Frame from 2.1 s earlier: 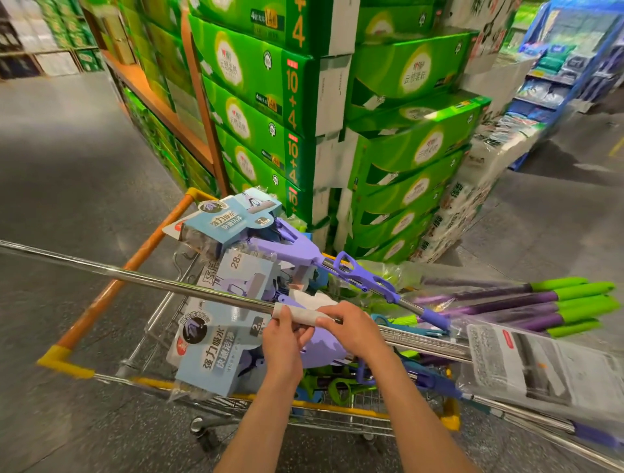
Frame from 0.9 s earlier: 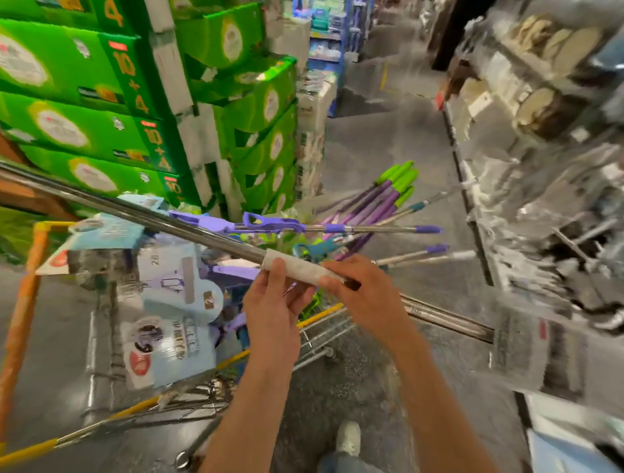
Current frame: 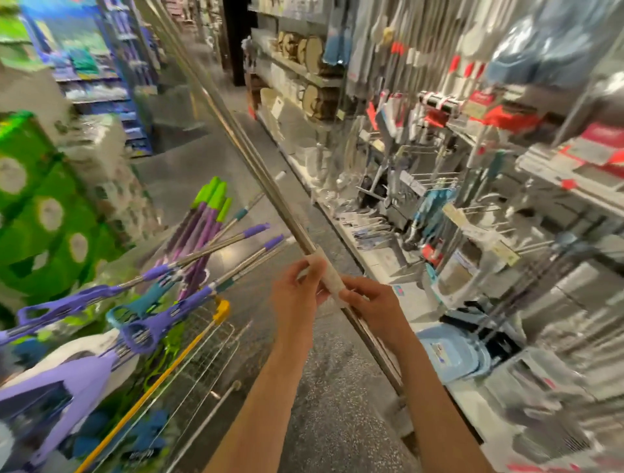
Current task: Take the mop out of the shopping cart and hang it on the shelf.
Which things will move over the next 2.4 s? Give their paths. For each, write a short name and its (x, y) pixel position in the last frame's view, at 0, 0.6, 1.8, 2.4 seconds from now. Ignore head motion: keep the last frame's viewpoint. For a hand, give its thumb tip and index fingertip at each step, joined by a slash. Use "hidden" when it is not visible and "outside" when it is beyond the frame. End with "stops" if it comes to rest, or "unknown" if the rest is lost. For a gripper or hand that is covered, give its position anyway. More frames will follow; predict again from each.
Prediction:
steel-pole mop with gray packaged head: (327, 275) (497, 276) outside outside
left hand: (322, 260)/(326, 260) (504, 266)/(515, 258) outside outside
right hand: (343, 294)/(335, 281) (495, 299)/(494, 286) outside outside

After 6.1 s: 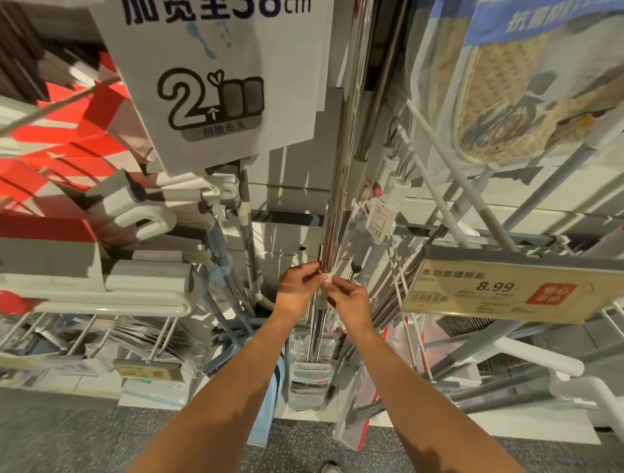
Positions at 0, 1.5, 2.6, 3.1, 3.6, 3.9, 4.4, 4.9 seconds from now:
steel-pole mop with gray packaged head: (325, 279) outside hidden hidden hidden hidden hidden hidden
left hand: (324, 280)/(326, 270) outside unknown
right hand: (328, 313)/(328, 310) outside unknown

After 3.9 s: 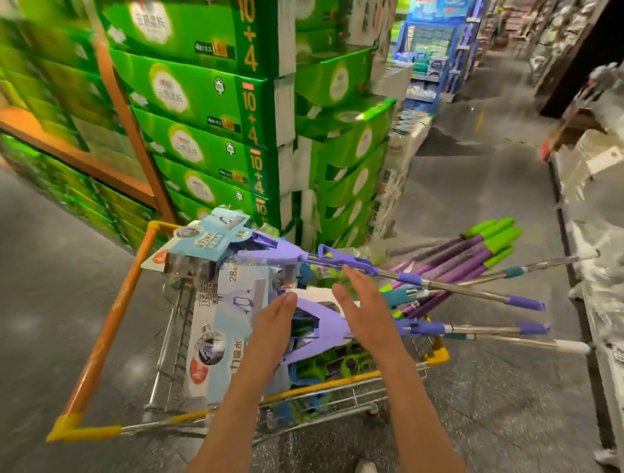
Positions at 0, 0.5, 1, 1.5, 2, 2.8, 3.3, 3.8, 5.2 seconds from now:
purple sponge mop with blue packaging: (346, 262) (346, 262) (344, 260) (341, 257) (340, 234) (368, 166) (445, 121) outside hidden
left hand: (294, 295)/(302, 296) (322, 284)/(322, 292) (330, 247)/(338, 251) (327, 247)/(334, 247) (326, 224)/(333, 226) (348, 148)/(358, 151) (412, 81)/(431, 77) outside unknown
right hand: (333, 286)/(342, 265) (366, 274)/(371, 261) (364, 260)/(363, 265) (362, 254)/(364, 264) (365, 230)/(365, 239) (410, 163)/(402, 168) (514, 132)/(513, 143) unknown

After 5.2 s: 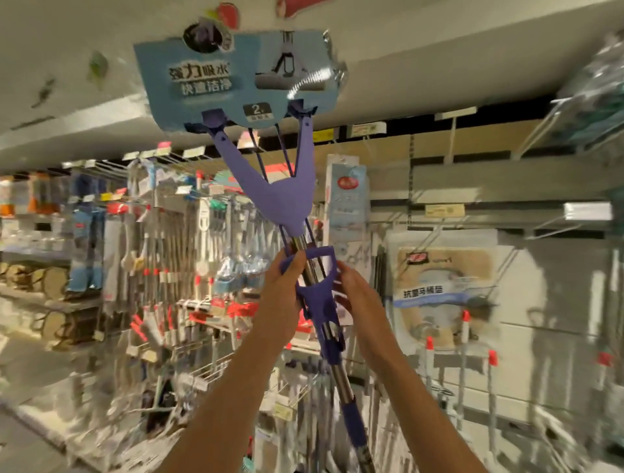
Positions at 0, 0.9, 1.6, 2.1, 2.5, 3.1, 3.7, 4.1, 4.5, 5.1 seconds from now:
purple sponge mop with blue packaging: (318, 297) (370, 266) (419, 238) (411, 211) (400, 200) (404, 214) (408, 203) (406, 204) (401, 209) (400, 212)
left hand: (305, 255)/(309, 242) (366, 229)/(369, 215) (404, 218)/(415, 211) (399, 194)/(410, 193) (390, 183)/(400, 182) (395, 192)/(403, 189) (400, 180)/(405, 179) (397, 185)/(407, 188) (392, 189)/(402, 194) (391, 194)/(398, 196)
right hand: (337, 266)/(325, 264) (389, 233)/(370, 234) (435, 207)/(417, 215) (426, 186)/(412, 195) (415, 177)/(404, 182) (418, 193)/(407, 194) (420, 185)/(410, 189) (417, 188)/(407, 193) (415, 192)/(404, 199) (412, 195)/(402, 199)

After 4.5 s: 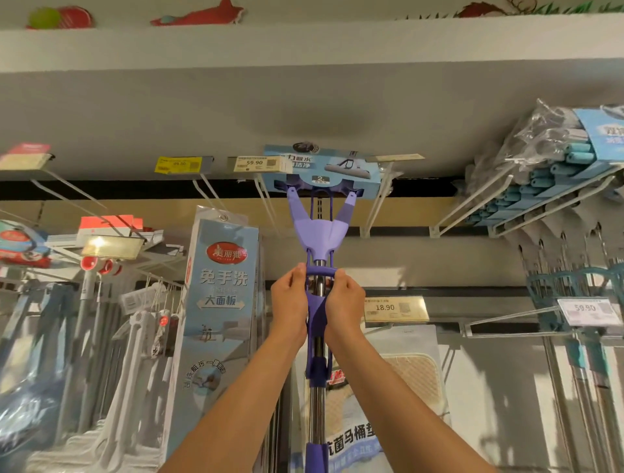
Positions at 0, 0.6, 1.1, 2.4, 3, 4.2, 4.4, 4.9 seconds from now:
purple sponge mop with blue packaging: (318, 304) (309, 304) (313, 303) (319, 319) (319, 321) (328, 315) (324, 315) (320, 316)
left hand: (301, 266)/(318, 276) (298, 274)/(310, 279) (306, 273)/(314, 278) (312, 296)/(318, 295) (311, 300)/(319, 300) (318, 295)/(322, 292) (314, 294)/(320, 290) (311, 296)/(315, 294)
right hand: (340, 272)/(323, 284) (330, 277)/(315, 283) (330, 278)/(317, 282) (334, 297)/(323, 301) (335, 298)/(326, 300) (343, 292)/(334, 291) (339, 292)/(331, 291) (335, 294)/(326, 295)

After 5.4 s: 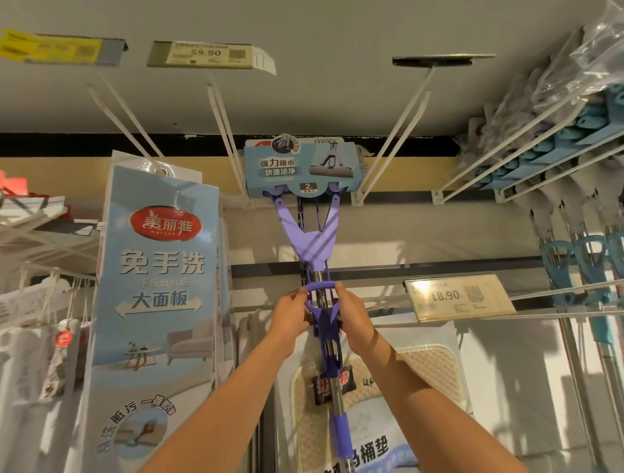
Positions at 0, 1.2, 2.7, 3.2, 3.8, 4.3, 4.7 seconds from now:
purple sponge mop with blue packaging: (325, 317) (402, 378) hidden hidden hidden hidden hidden
left hand: (306, 290)/(316, 295) outside unknown
right hand: (337, 284)/(320, 297) outside/(317, 460) unknown

